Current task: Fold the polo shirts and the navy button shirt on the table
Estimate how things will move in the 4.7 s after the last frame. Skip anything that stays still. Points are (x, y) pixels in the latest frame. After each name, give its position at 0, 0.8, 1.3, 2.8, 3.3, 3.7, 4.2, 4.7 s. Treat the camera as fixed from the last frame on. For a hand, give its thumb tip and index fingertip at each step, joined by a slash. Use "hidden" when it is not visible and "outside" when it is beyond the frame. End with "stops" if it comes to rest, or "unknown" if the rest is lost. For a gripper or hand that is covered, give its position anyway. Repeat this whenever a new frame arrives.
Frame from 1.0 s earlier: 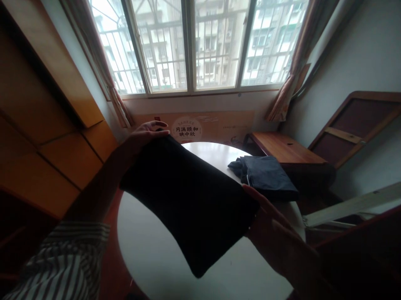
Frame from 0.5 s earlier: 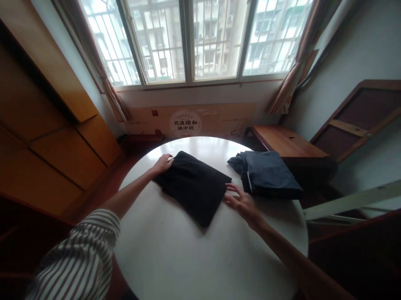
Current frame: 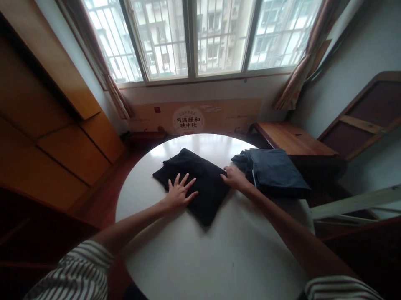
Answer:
black polo shirt: (197, 183) (196, 210) (196, 204) (200, 207) (201, 210) (191, 250) (195, 198) (201, 195)
left hand: (197, 194)/(197, 179) (187, 163)/(185, 162) (185, 159)/(185, 160) (176, 254)/(190, 225) (166, 222)/(181, 218) unknown
right hand: (222, 175)/(223, 172) (217, 172)/(217, 170) (225, 162)/(222, 164) (240, 249)/(222, 243) (234, 228)/(222, 223) (254, 147)/(246, 145) (205, 207)/(205, 191) (214, 231)/(204, 216)

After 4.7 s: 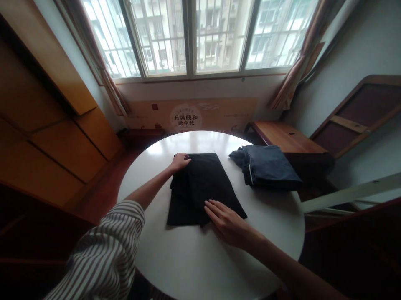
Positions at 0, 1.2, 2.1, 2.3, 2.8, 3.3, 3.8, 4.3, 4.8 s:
black polo shirt: (202, 187) (198, 185) (196, 186) (197, 186) (197, 186) (197, 186) (195, 184) (195, 188) (198, 195)
left hand: (192, 160)/(189, 160) (185, 155)/(181, 155) (183, 156)/(184, 152) (199, 166)/(200, 158) (197, 166)/(198, 158) (195, 163)/(198, 158) (180, 155)/(175, 151) (187, 152)/(184, 149) (170, 196)/(172, 194)
right hand: (213, 222)/(203, 208) (190, 218)/(186, 217) (183, 225)/(179, 221) (180, 229)/(181, 227) (202, 200)/(199, 185) (178, 211)/(176, 195) (190, 214)/(183, 207) (204, 157)/(209, 153) (229, 193)/(221, 192)

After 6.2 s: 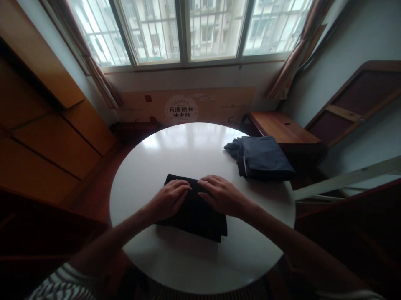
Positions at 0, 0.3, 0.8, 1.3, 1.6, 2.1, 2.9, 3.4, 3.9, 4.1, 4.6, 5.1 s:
black polo shirt: (193, 210) (188, 210) (189, 208) (199, 195) (198, 189) (200, 192) (269, 134) (267, 154) (262, 157) stops
left hand: (186, 193)/(192, 191) (179, 184)/(180, 174) (185, 173)/(187, 163) (213, 170)/(216, 164) (204, 163)/(206, 158) (199, 176)/(192, 177) (261, 131)/(253, 130) (259, 159)/(241, 153) (258, 164)/(241, 161) (251, 171)/(236, 165) (191, 162)/(192, 161) (192, 170)/(196, 168)
right hand: (201, 195)/(196, 186) (198, 210)/(195, 188) (208, 201)/(207, 187) (217, 200)/(218, 191) (201, 236)/(195, 208) (219, 190)/(221, 179) (274, 128)/(275, 124) (264, 139)/(269, 131) (241, 146)/(242, 140) (234, 152)/(237, 144) (210, 174)/(209, 173) (212, 169)/(211, 174)

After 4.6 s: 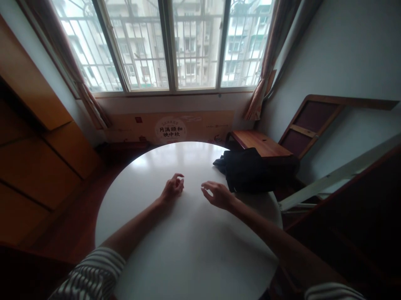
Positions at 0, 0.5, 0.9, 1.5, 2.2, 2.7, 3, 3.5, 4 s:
left hand: (183, 179)/(184, 178) (185, 187)/(188, 185) (189, 204)/(188, 179) (189, 205)/(188, 180) (188, 205)/(188, 180) (189, 203)/(188, 180) (189, 200)/(187, 180) (174, 187)/(176, 191) (173, 189)/(175, 194)
right hand: (203, 190)/(201, 189) (203, 185)/(203, 189) (197, 207)/(198, 180) unknown

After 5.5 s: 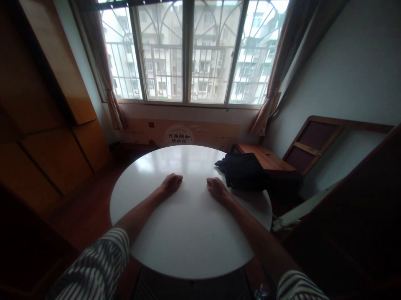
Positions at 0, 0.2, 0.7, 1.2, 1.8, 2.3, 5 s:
black polo shirt: (244, 170) (244, 170) (244, 170) (240, 167) (214, 146) (189, 176) (155, 186)
gray-blue polo shirt with white trim: hidden hidden hidden hidden (247, 171) (247, 171) (187, 171)
navy button shirt: (220, 164) (220, 164) (220, 164) (220, 164) (220, 164) (220, 164) (241, 171)
left hand: (179, 181)/(179, 186) (178, 181)/(179, 186) (177, 181)/(179, 185) (178, 180)/(179, 185) (182, 177)/(181, 173) unknown
right hand: (210, 185)/(208, 188) (210, 185)/(208, 188) (208, 185)/(206, 187) (235, 173)/(242, 167) (228, 151)/(222, 149) (207, 183)/(206, 175) (231, 177)/(234, 176)

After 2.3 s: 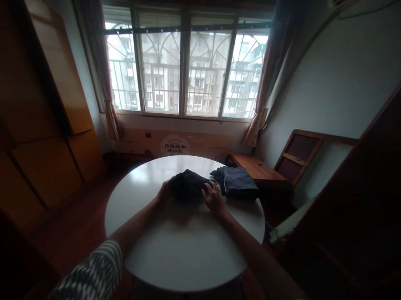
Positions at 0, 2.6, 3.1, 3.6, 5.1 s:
black polo shirt: (187, 186) (159, 193) (159, 193) (159, 193) hidden
gray-blue polo shirt with white trim: (239, 180) (184, 181) (171, 185) (171, 185) hidden
navy button shirt: (217, 175) (235, 181) (210, 180) (179, 156) (156, 182)
dark charcoal polo shirt: hidden hidden (245, 187) (242, 185) (205, 184)
right hand: (203, 192)/(202, 185) (226, 187)/(229, 185) (214, 186)/(211, 189) (222, 183)/(222, 181) (222, 178)/(216, 183)

